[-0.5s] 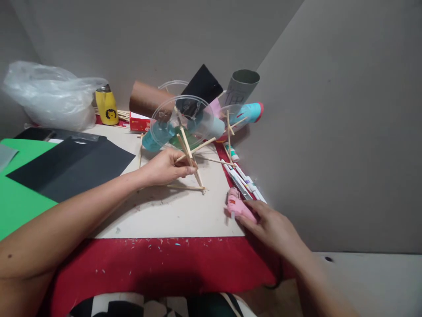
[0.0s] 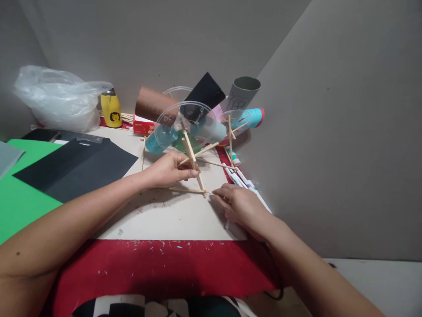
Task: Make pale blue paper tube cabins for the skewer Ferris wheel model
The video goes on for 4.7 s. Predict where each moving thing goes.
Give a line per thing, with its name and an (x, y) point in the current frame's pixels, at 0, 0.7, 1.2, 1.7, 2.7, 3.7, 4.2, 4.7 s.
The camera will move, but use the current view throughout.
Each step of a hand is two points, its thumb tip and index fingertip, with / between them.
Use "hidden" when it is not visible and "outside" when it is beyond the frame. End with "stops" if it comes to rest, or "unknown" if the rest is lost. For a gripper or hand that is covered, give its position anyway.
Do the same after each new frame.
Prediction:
wooden skewer stand: (183, 168) (181, 168) (181, 168) (181, 170) (176, 170) (174, 173) stops
left hand: (198, 175)/(199, 176) (198, 175)/(196, 178) (198, 176)/(196, 179) (198, 179)/(199, 178) (168, 183)/(169, 177) (141, 171)/(146, 165) (137, 117)/(131, 118) (142, 116)/(138, 111)
right hand: (215, 196)/(214, 201) (206, 192)/(205, 199) (208, 193)/(203, 198) (208, 193)/(203, 196) (198, 176)/(198, 181) (186, 171)/(186, 175) stops

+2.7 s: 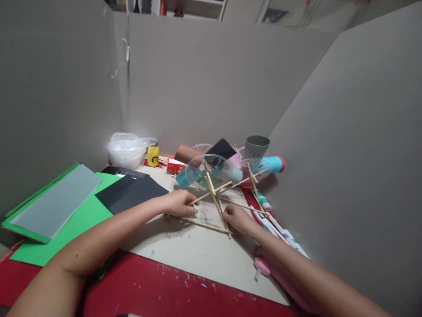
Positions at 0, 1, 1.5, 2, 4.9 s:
red and white tissue pack: (175, 166) (175, 166) (175, 167) (177, 165) (123, 183)
left hand: (196, 213)/(197, 209) (176, 199)/(179, 195) (174, 159)/(169, 159) (178, 159)/(176, 155) unknown
right hand: (225, 214)/(225, 219) (212, 204)/(212, 208) (212, 204)/(211, 209) (211, 205)/(210, 208) (214, 213)/(221, 224)

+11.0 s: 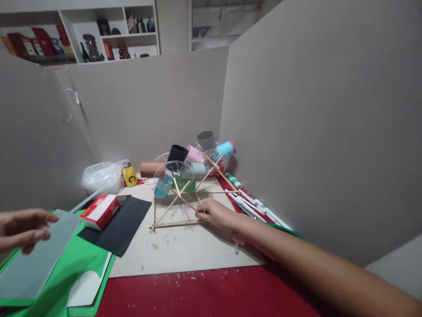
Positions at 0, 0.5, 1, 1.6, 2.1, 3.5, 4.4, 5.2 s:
wheel of clear lids and paper tubes: (174, 173) (174, 173) (174, 173) (176, 180) (174, 181) (173, 181) (170, 182) (186, 187)
wooden skewer stand: (178, 204) (175, 206) (179, 208) (181, 212) (179, 212) (178, 210) (179, 212) (176, 208)
right hand: (199, 215)/(202, 222) (195, 215)/(200, 218) (196, 216)/(200, 220) (203, 222)/(207, 230) (196, 220)/(196, 224) (208, 186)/(208, 186) (207, 160)/(203, 161) (213, 168)/(212, 167)

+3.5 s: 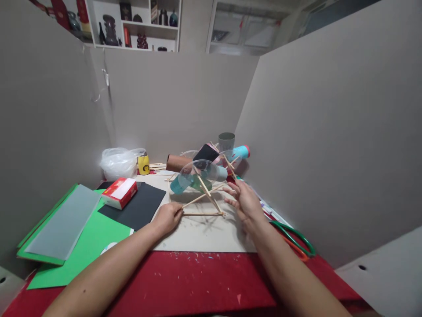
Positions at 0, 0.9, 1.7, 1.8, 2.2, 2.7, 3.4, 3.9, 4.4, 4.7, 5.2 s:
wheel of clear lids and paper tubes: (196, 172) (197, 171) (215, 177) (213, 176) (211, 176) (209, 174) (219, 156) (203, 154) (197, 165) (195, 169) (196, 172)
right hand: (233, 179)/(231, 180) (236, 155)/(230, 156) (242, 162)/(240, 162) (239, 166)/(238, 165) (217, 177)/(216, 166) (217, 166)/(218, 172) (257, 148)/(255, 149) (225, 172)/(222, 164) (211, 185)/(203, 181) (210, 188)/(202, 184) (212, 192)/(203, 186)

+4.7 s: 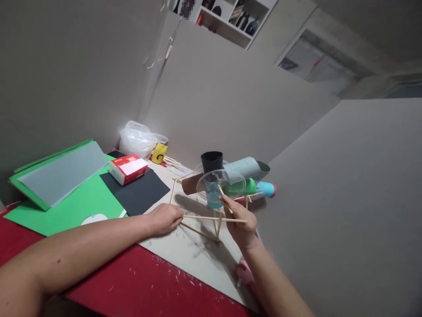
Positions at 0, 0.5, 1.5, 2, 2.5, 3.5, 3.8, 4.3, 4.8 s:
wooden skewer stand: (200, 213) (200, 214) (197, 213) (197, 213) (195, 214) (202, 201) stops
left hand: (181, 219)/(177, 223) (181, 219)/(177, 223) (196, 167)/(200, 166) (204, 170)/(209, 173) (203, 170)/(204, 174) (219, 217)/(211, 210) (218, 213)/(209, 217) (219, 223)/(218, 223) (220, 214)/(213, 218)

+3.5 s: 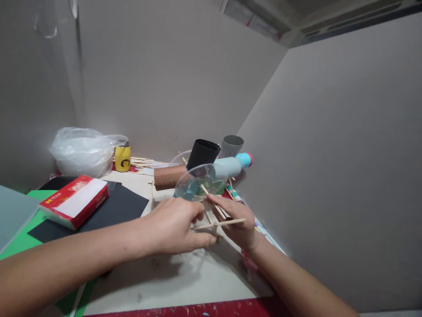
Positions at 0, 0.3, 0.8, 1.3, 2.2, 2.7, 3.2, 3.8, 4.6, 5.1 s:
left hand: (213, 238)/(201, 228) (210, 225)/(201, 233) (215, 240)/(214, 238) (213, 225)/(206, 233) (208, 214)/(205, 219) (132, 131)/(137, 138) (170, 156)/(171, 153) (181, 154)/(184, 153) unknown

